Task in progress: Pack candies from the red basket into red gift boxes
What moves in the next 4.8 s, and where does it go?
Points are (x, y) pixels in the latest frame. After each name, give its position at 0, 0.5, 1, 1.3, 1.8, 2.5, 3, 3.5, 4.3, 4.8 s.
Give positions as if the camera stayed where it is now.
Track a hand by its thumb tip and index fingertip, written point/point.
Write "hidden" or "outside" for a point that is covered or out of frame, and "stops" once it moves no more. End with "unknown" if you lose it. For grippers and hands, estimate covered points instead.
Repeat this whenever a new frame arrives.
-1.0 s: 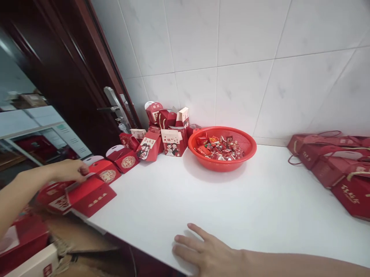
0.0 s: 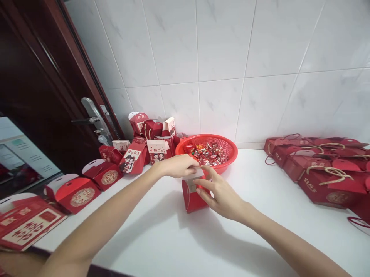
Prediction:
red gift box with round gold emblem: (196, 193) (203, 197) (203, 201) (205, 200) (208, 200) (207, 202) (205, 199) stops
left hand: (197, 171)/(191, 176) (204, 169)/(210, 164) (205, 174)/(209, 176) (200, 179)/(207, 175) (195, 190)/(195, 182) (197, 193)/(196, 183) (207, 151)/(207, 153) unknown
right hand: (199, 189)/(193, 188) (203, 184)/(203, 188) (201, 186)/(203, 188) (208, 179)/(211, 182) (223, 188)/(214, 179) (224, 194)/(218, 202) (222, 146)/(217, 146) (216, 144)/(213, 143) (215, 142)/(215, 140) (214, 138)/(215, 139)

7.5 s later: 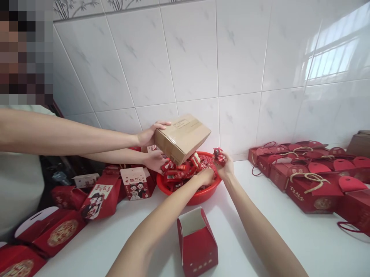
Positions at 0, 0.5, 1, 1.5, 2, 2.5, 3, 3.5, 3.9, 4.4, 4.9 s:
red gift box with round gold emblem: (197, 243) (197, 243) (197, 243) (197, 243) (197, 243) (197, 243) (197, 243) (199, 241) (197, 243) (203, 248) (204, 242)
handful of red wrapped candies: (219, 157) (217, 163) (209, 168) (211, 168) (211, 168) (211, 167) (210, 167) (207, 172) (188, 196) (191, 225) (189, 227)
right hand: (220, 152)/(219, 151) (216, 157)/(218, 156) (208, 161)/(210, 159) (211, 160)/(212, 159) (211, 159)/(213, 159) (212, 159)/(213, 159) (211, 158)/(212, 157) (203, 162)/(202, 164) (185, 185)/(185, 187) (187, 219)/(193, 219) (189, 207)/(188, 219)

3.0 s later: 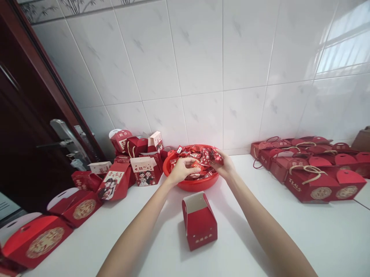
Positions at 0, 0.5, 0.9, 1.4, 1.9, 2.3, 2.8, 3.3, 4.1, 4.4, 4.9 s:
red gift box with round gold emblem: (199, 222) (200, 220) (198, 223) (203, 227) (204, 222) (205, 223) (205, 220) (204, 212) (207, 216) (207, 220) (206, 221)
handful of red wrapped candies: (212, 157) (209, 158) (192, 178) (194, 203) (192, 206) hidden hidden hidden hidden hidden hidden
left hand: (203, 170)/(198, 165) (193, 199)/(195, 199) (191, 205)/(189, 202) (192, 230)/(191, 195) (194, 229)/(192, 189) (195, 227)/(193, 193) (196, 219)/(192, 184) (197, 197)/(194, 178) (192, 211)/(199, 208) (200, 212)/(199, 214) (204, 211)/(202, 197)
right hand: (213, 149)/(214, 148) (205, 149)/(205, 152) (189, 168)/(189, 171) (190, 198)/(195, 198) (192, 189)/(191, 199) (186, 195)/(180, 203) (195, 195)/(187, 197) (212, 208)/(204, 202) (217, 206)/(212, 196) (217, 207)/(210, 200) (215, 212)/(207, 205)

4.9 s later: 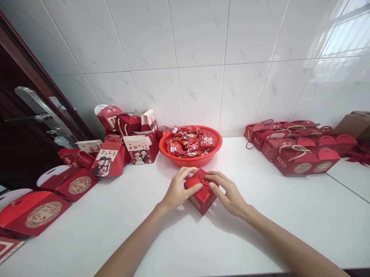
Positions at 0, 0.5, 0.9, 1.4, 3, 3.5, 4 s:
red gift box with round gold emblem: (202, 192) (203, 193) (204, 190) (207, 189) (275, 175) (347, 181) (329, 175)
left hand: (200, 184)/(199, 173) (196, 181)/(202, 176) (198, 183)/(203, 174) (206, 190)/(203, 175) (200, 182)/(202, 172) (201, 184)/(204, 177) (200, 182)/(203, 177)
right hand: (211, 184)/(203, 179) (201, 197)/(202, 176) (207, 187)/(206, 172) (208, 189)/(207, 171) (279, 175)/(282, 164) (346, 178)/(354, 172) (330, 158)/(336, 152)

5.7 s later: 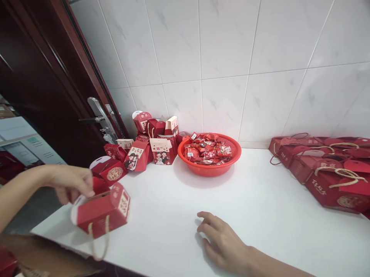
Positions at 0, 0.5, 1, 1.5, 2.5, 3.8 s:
red gift box with cream label and rope handle: (104, 211) (193, 199) (201, 197) (201, 196) (204, 194) (204, 194)
left hand: (96, 204)/(89, 202) (190, 172)/(194, 178) (199, 173)/(203, 179) (181, 177)/(195, 175) (200, 148)/(204, 148) (210, 141)/(211, 139)
right hand: (207, 241)/(198, 236) (219, 201)/(212, 193) (201, 184)/(210, 192) (218, 184)/(218, 179) (223, 133)/(223, 148) (210, 141)/(212, 144)

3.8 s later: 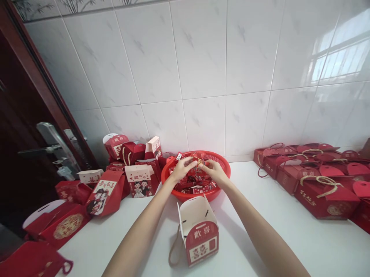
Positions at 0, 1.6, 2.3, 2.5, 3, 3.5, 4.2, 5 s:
bunch of red candy packets: (201, 165) (211, 169) (210, 173) (210, 172) (208, 173) (205, 171) (210, 171) (209, 172)
left hand: (198, 163)/(198, 160) (194, 175)/(198, 174) (196, 190)/(206, 183) (200, 187)/(205, 186) (200, 165)/(202, 165) (199, 172)/(200, 158) (199, 190)/(204, 185) (195, 193)/(195, 194)
right hand: (198, 163)/(201, 166) (212, 160)/(214, 156) (207, 162)/(211, 162) (207, 160)/(211, 161) (206, 158)/(207, 162) (201, 163)/(202, 164) (210, 155)/(212, 159) (210, 157)/(212, 161)

